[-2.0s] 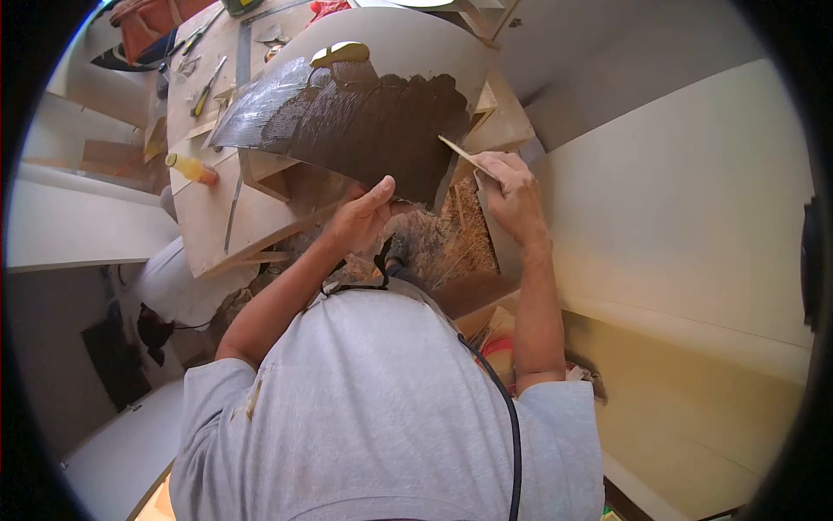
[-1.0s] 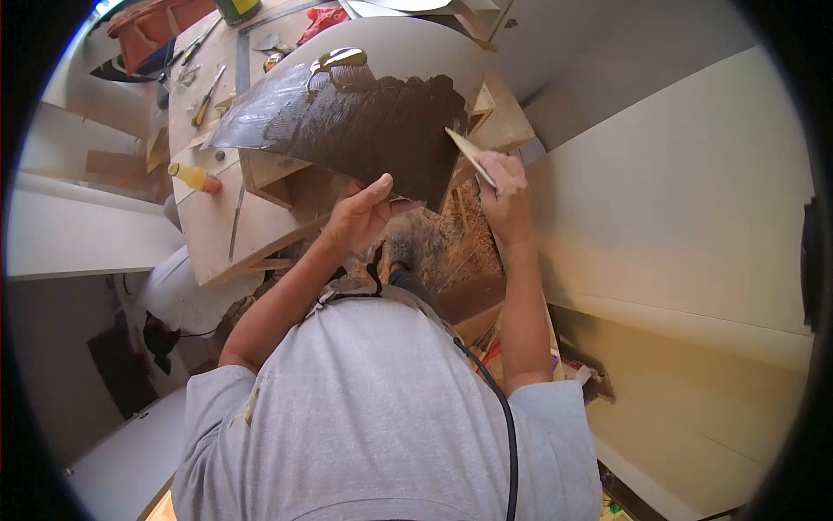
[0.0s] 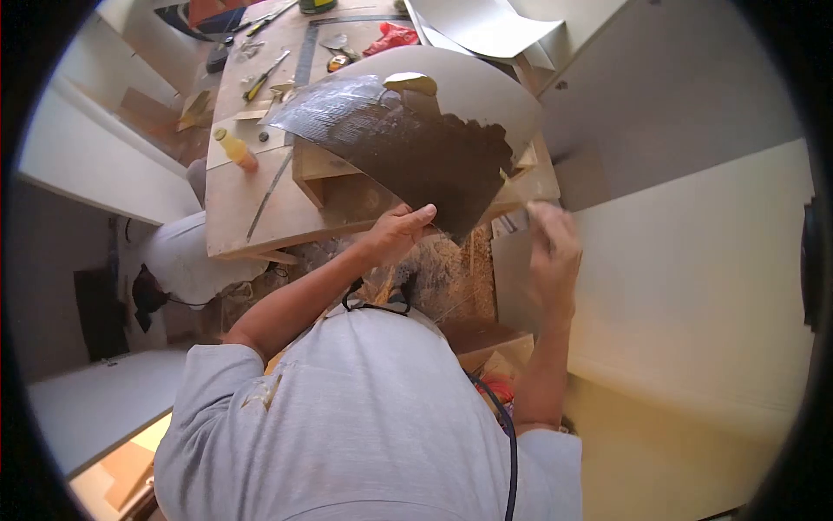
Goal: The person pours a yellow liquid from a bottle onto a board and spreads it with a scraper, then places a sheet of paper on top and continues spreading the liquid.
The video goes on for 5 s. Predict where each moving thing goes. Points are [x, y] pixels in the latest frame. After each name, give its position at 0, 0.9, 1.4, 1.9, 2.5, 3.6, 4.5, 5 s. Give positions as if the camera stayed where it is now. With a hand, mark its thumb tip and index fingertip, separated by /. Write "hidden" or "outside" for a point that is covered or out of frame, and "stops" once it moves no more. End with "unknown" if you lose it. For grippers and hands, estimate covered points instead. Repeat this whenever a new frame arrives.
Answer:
flat white scraper card: [538, 212] [466, 143] [536, 184] [503, 213] [502, 199] [507, 203] [502, 185] [480, 222]
left hand: [431, 199]/[445, 200] [432, 207]/[453, 210] [435, 202]/[455, 196] [434, 197]/[455, 205] [433, 195]/[455, 202] [432, 191]/[448, 204] [426, 192]/[444, 197] [417, 179]/[444, 184]
right hand: [529, 227]/[522, 203] [500, 153]/[481, 150] [547, 191]/[543, 177] [513, 230]/[512, 210] [518, 214]/[513, 196] [518, 218]/[516, 206] [513, 204]/[512, 187] [491, 249]/[486, 228]

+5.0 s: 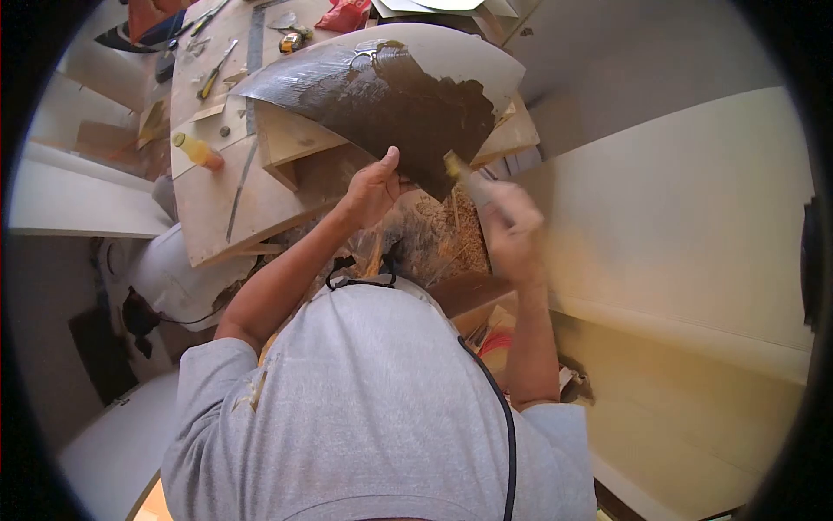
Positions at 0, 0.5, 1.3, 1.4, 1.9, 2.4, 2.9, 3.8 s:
curved grey laminate sheet: [391, 100] [388, 94] [411, 92] [412, 92] [406, 95] [401, 92] [401, 94] [398, 82]
flat white scraper card: [469, 180] [422, 96] [501, 166] [502, 161] [504, 169] [542, 77] [500, 89] [452, 180]
left hand: [394, 143]/[423, 145] [398, 161]/[412, 174] [391, 141]/[418, 139] [392, 143]/[419, 141] [389, 144]/[416, 146] [388, 147]/[413, 151] [391, 146]/[418, 148] [371, 133]/[404, 142]
right hand: [484, 206]/[476, 185] [451, 106]/[435, 94] [512, 171]/[510, 161] [511, 168]/[511, 158] [513, 169]/[510, 160] [543, 83]/[546, 77] [508, 102]/[509, 89] [484, 197]/[470, 180]

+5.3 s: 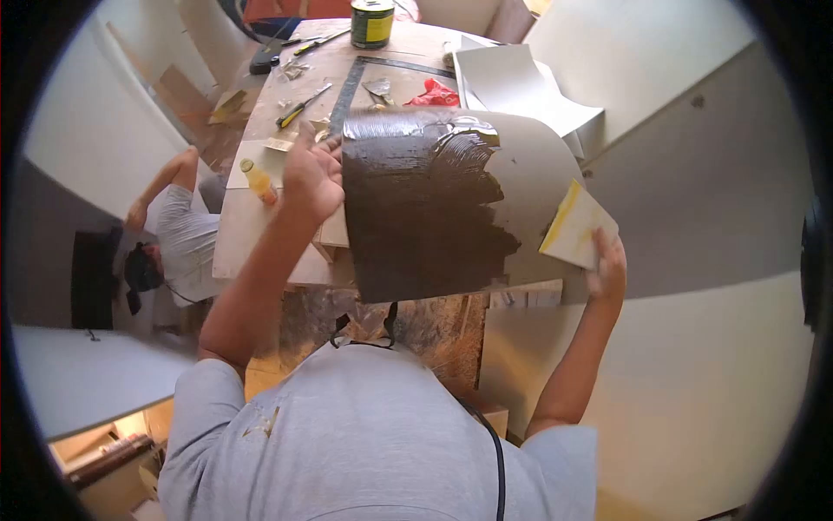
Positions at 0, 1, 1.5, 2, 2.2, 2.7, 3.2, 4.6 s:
curved grey laminate sheet: [462, 204] [383, 228] [389, 229] [398, 232] [379, 231] [359, 235] [347, 241] [384, 234]
flat white scraper card: [577, 225] [366, 329] [504, 176] [499, 162] [453, 166] [317, 190] [301, 213] [501, 203]
left hand: [305, 116]/[355, 128] [245, 218]/[254, 190] [318, 274]/[316, 252] [331, 280]/[313, 246] [322, 278]/[304, 242] [315, 280]/[305, 239] [315, 289]/[315, 247] [335, 283]/[329, 248]
right hand: [600, 223]/[595, 214] [391, 335]/[387, 321] [513, 172]/[518, 163] [501, 160]/[507, 158] [457, 165]/[462, 165] [320, 195]/[327, 189] [313, 219]/[311, 213] [505, 196]/[510, 193]

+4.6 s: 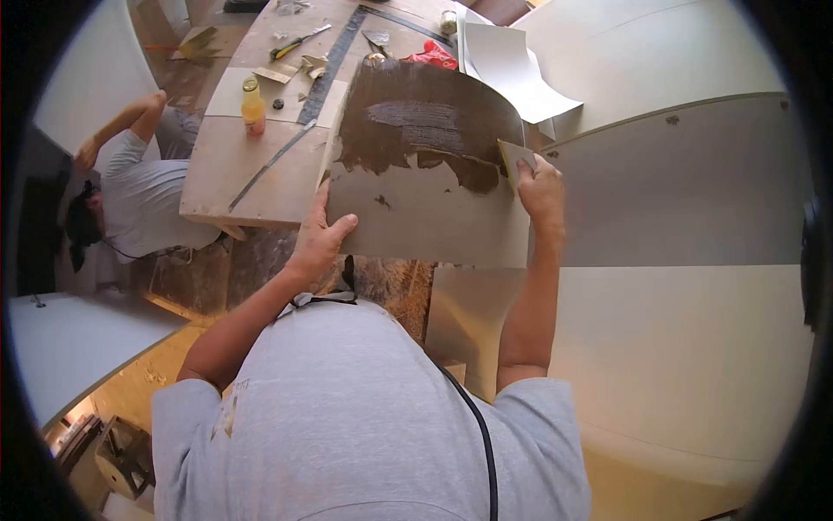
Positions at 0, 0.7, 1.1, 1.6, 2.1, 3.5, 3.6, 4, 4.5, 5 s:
curved grey laminate sheet: [429, 167] [407, 172] [405, 161] [387, 161] [383, 161] [372, 175] [373, 173] [380, 163] stops
flat white scraper card: [515, 162] [414, 139] [348, 134] [316, 142] [303, 139] [328, 133] [327, 132] [307, 181] [388, 124] [340, 147]
left hand: [356, 214]/[347, 179] [351, 229]/[350, 191] [352, 235]/[342, 175] [334, 227]/[330, 176] [330, 228]/[323, 171] [335, 235]/[339, 207] [338, 232]/[343, 208] [343, 229]/[341, 198] [336, 212]/[351, 212] [353, 213]/[357, 233]
right hand: [522, 156]/[523, 155] [413, 139]/[422, 145] [351, 126]/[363, 130] [324, 138]/[327, 135] [312, 139]/[319, 137] [335, 129]/[346, 126] [335, 131]/[344, 129] [327, 186]/[323, 180] [396, 125]/[395, 122] [349, 154]/[355, 152]

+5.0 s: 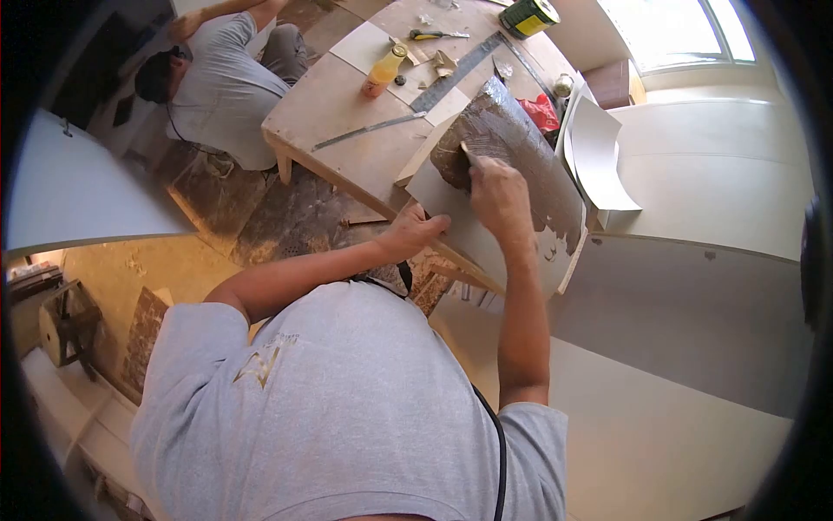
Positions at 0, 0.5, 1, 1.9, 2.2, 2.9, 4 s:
flat white scraper card: [469, 154] [477, 148] [434, 164] [523, 193] [489, 202] [529, 177] [482, 232]
left hand: [454, 216]/[446, 234] [453, 230]/[453, 226] [425, 221]/[442, 209] [405, 198]/[429, 181] [420, 188]/[457, 194] [411, 162]/[451, 174] [411, 164]/[434, 170]
right hand: [475, 165]/[477, 165] [488, 159]/[484, 155] [448, 183]/[445, 168] [532, 197]/[529, 182] [503, 228]/[495, 203] [542, 193]/[541, 181] [502, 266]/[501, 244]

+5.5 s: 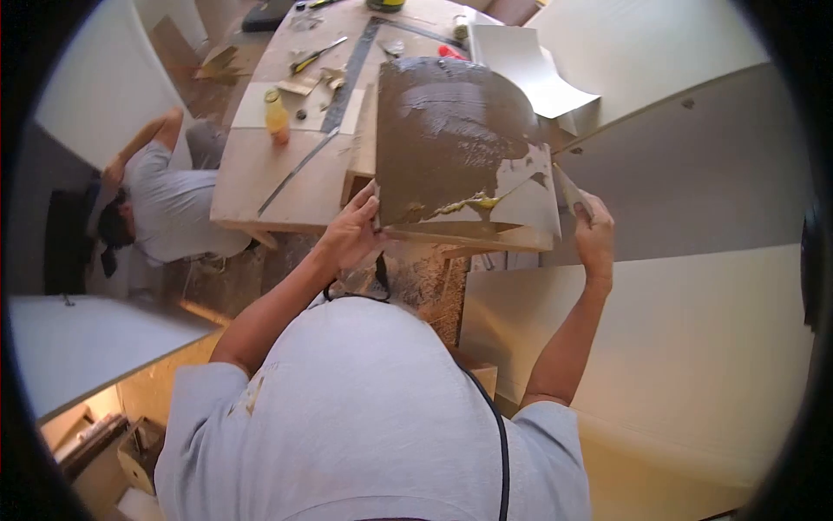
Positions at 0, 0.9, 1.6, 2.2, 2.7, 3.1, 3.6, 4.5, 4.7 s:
curved grey laminate sheet: [462, 146] [439, 153] [420, 144] [411, 127] [417, 126] [418, 123] [429, 129] [419, 137] [398, 136]
flat white scraper card: [570, 193] [443, 216] [376, 184] [365, 170] [366, 169] [376, 158] [362, 148] [381, 130] [351, 123]
left hand: [370, 193]/[381, 176] [355, 186]/[372, 172] [361, 188]/[381, 173] [362, 184]/[381, 169] [367, 189]/[388, 172] [370, 205]/[391, 175] [375, 211]/[379, 183] [425, 202]/[433, 201] [403, 202]/[408, 198]
right hand: [581, 201]/[578, 186] [443, 220]/[450, 225] [382, 190]/[387, 188] [375, 170]/[381, 168] [376, 172]/[384, 173] [382, 154]/[397, 151] [366, 148]/[383, 146] [378, 123]/[395, 118] [344, 114]/[368, 110]

